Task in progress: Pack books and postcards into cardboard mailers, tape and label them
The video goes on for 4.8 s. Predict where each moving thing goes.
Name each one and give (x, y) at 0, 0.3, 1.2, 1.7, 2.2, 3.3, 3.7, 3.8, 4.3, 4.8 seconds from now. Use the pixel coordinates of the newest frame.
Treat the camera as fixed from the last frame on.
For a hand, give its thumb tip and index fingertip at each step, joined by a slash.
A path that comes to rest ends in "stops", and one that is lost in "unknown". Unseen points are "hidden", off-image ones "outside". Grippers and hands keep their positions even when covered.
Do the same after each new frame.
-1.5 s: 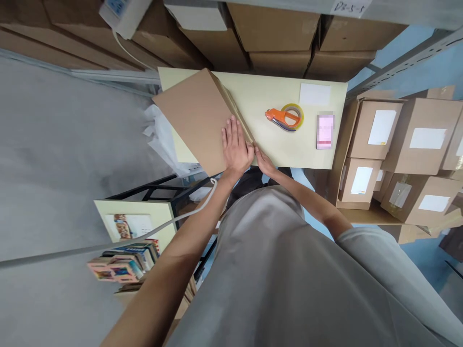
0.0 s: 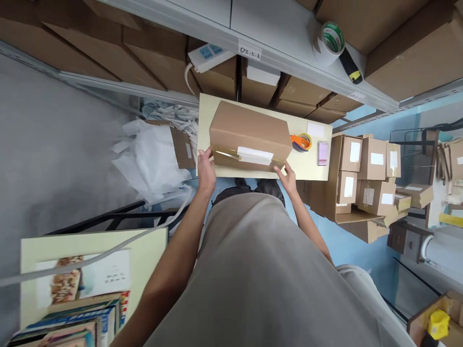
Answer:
brown cardboard mailer box: (250, 138) (251, 148) (251, 145) (251, 145) (251, 140) (249, 139) (242, 141) stops
orange and blue tape dispenser: (301, 142) (301, 142) (301, 142) (301, 142) (301, 142) (296, 140) (304, 130) (310, 125) (307, 41) (262, 4)
left hand: (201, 148)/(214, 145) (229, 150)/(217, 141) (258, 153)/(253, 135) unknown

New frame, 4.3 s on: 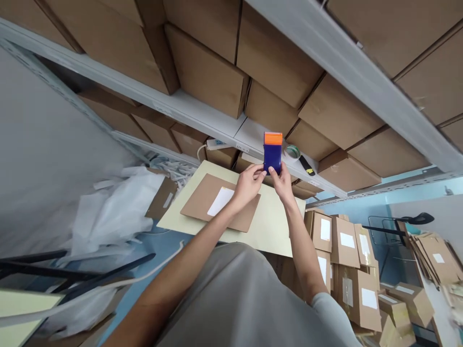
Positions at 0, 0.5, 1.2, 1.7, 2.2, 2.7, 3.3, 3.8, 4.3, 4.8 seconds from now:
orange and blue tape dispenser: (273, 153) (256, 134) stops
white shipping label: (292, 203) (292, 203) (292, 203) (292, 203) (292, 200) (286, 194) (283, 194) (289, 198) (279, 212) (254, 221)
left hand: (266, 174)/(268, 167) (260, 183)/(261, 175) (278, 207)/(277, 203) (280, 205)/(281, 199) (280, 204)/(281, 199) (282, 191)/(277, 197) (281, 189)/(276, 196) (280, 195)/(276, 204) (270, 206)/(268, 215) (253, 226)/(255, 217)
right hand: (269, 166)/(270, 159) (258, 144)/(261, 131) (297, 209)/(297, 208) (294, 206)/(294, 206) (299, 204)/(296, 203) (288, 195)/(284, 202) (282, 194)/(282, 201) (284, 192)/(284, 201) (288, 219)/(281, 223) (256, 229)/(261, 242)

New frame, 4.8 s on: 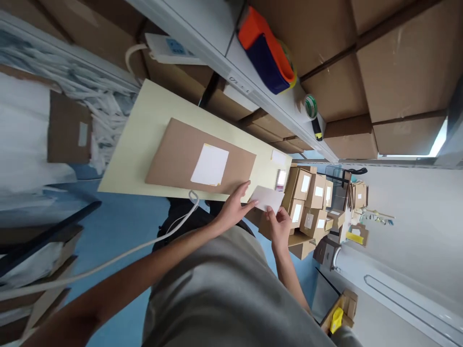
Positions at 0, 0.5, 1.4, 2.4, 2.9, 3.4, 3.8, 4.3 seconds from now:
white shipping label: (266, 199) (218, 177) (217, 203) (196, 236) (19, 217) outside (148, 183) (255, 193)
left hand: (259, 199)/(255, 184) (211, 189)/(221, 181) (211, 208)/(220, 197) (200, 222)/(199, 223) outside outside (145, 217)/(140, 214) (241, 211)/(236, 209)
right hand: (268, 205)/(268, 214) (217, 196)/(221, 192) (224, 210)/(226, 210) (205, 229)/(209, 230) (222, 213)/(229, 212) unknown

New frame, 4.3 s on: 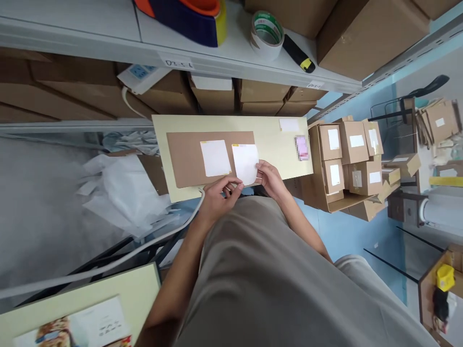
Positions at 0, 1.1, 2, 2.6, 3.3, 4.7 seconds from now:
white shipping label: (246, 163) (252, 158) (220, 183) (216, 158) (216, 158) (214, 151)
left hand: (241, 184)/(239, 184) (250, 159)/(242, 164) (209, 182)/(209, 185) (203, 155)/(204, 160) (203, 155)/(206, 158) (216, 166)/(214, 150)
right hand: (252, 161)/(253, 164) (260, 158)/(259, 154) (228, 178)/(233, 184) (226, 154)/(228, 158) (227, 154)/(228, 159) (216, 166)/(215, 149)

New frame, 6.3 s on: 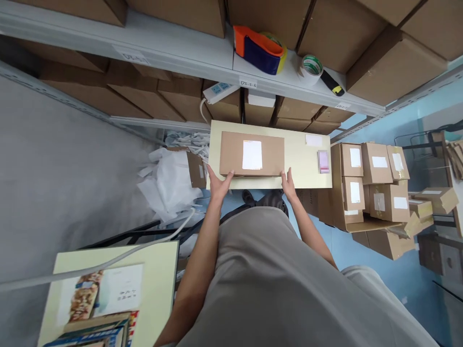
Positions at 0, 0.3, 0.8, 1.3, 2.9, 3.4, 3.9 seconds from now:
brown cardboard mailer box: (252, 155) (256, 156) (335, 190) (377, 219) hidden (377, 206) (377, 206)
white shipping label: (252, 155) (258, 156) (338, 192) (393, 215) hidden hidden hidden
left hand: (233, 172)/(209, 162) (233, 169)/(231, 162) (312, 185)/(310, 174) (374, 206)/(374, 196) (361, 198)/(360, 194) (347, 183)/(346, 178) (283, 196)/(284, 182)
right hand: (281, 171)/(287, 165) (287, 173)/(285, 170) (349, 228)/(345, 221) (394, 251)/(386, 246) unknown

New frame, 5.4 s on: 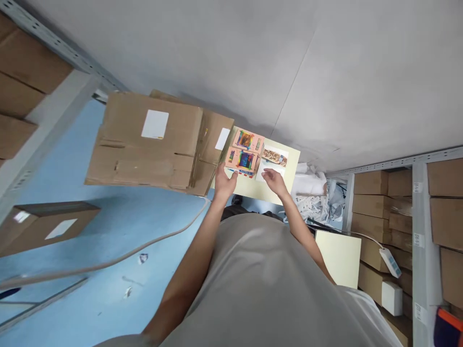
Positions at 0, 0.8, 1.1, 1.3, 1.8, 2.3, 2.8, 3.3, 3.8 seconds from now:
small pink book with dark cover picture: (242, 160) (262, 183) (295, 221) (313, 254) (360, 333) (371, 335) outside (377, 335) (372, 338)
left hand: (236, 172)/(227, 161) (251, 184)/(252, 176) unknown
right hand: (262, 173)/(261, 171) (268, 182)/(270, 186) (292, 228)/(294, 226) (307, 264)/(306, 260) outside/(345, 334) outside/(363, 346) outside outside/(373, 343) outside/(365, 336)

